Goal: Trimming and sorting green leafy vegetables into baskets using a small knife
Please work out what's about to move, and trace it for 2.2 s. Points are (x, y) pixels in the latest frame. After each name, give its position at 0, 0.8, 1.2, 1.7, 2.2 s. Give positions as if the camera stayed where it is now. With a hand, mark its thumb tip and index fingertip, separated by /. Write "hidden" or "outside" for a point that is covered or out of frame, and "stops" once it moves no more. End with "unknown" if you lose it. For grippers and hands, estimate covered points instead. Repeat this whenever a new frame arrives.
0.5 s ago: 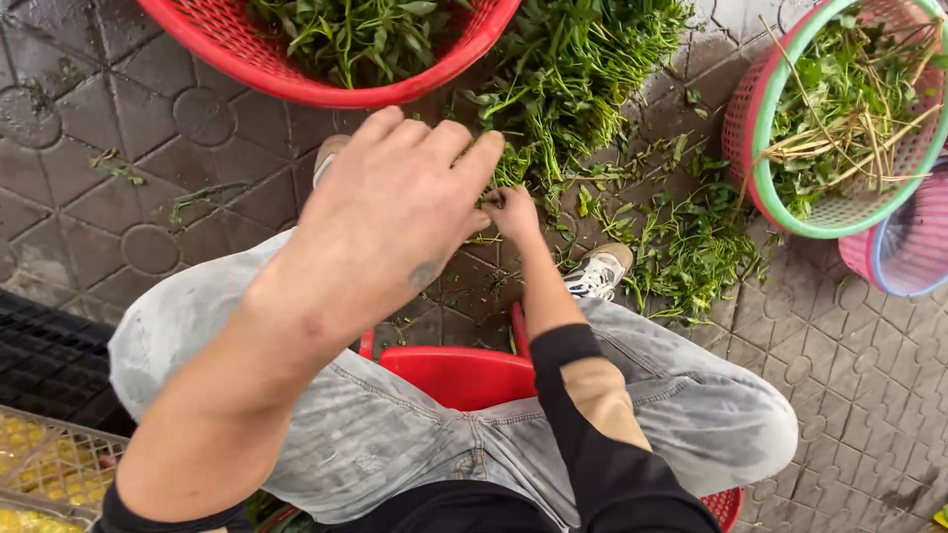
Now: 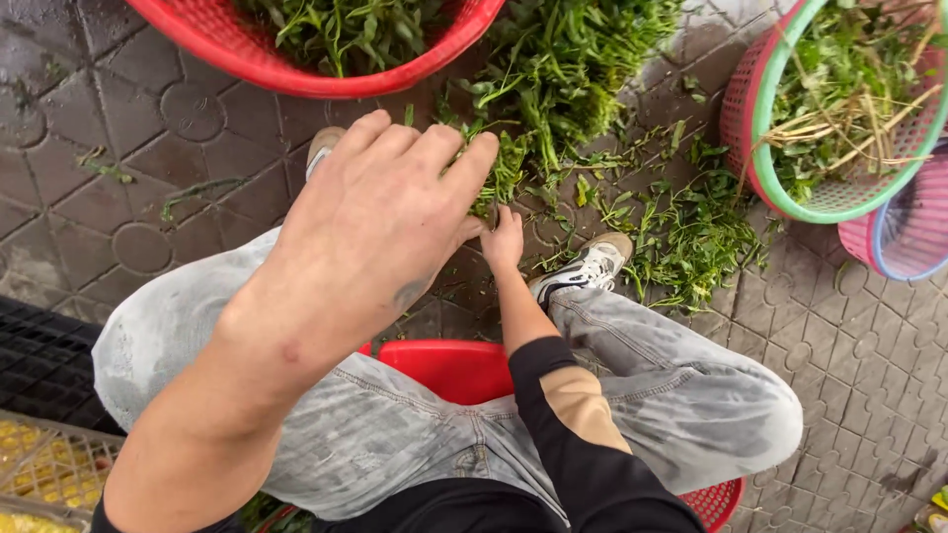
small knife: (493, 215) (564, 269) (559, 282) (529, 294) (563, 261)
green leafy sprig: hidden hidden (487, 206) (518, 230) hidden
left hand: (464, 220)/(483, 144) (501, 203)/(509, 198) (484, 202)/(478, 197) (518, 226)/(519, 228) (430, 43)/outside
right hand: (485, 221)/(496, 207) (530, 244)/(531, 230) (534, 242)/(543, 225) (547, 232)/(531, 207) (636, 220)/(606, 214)

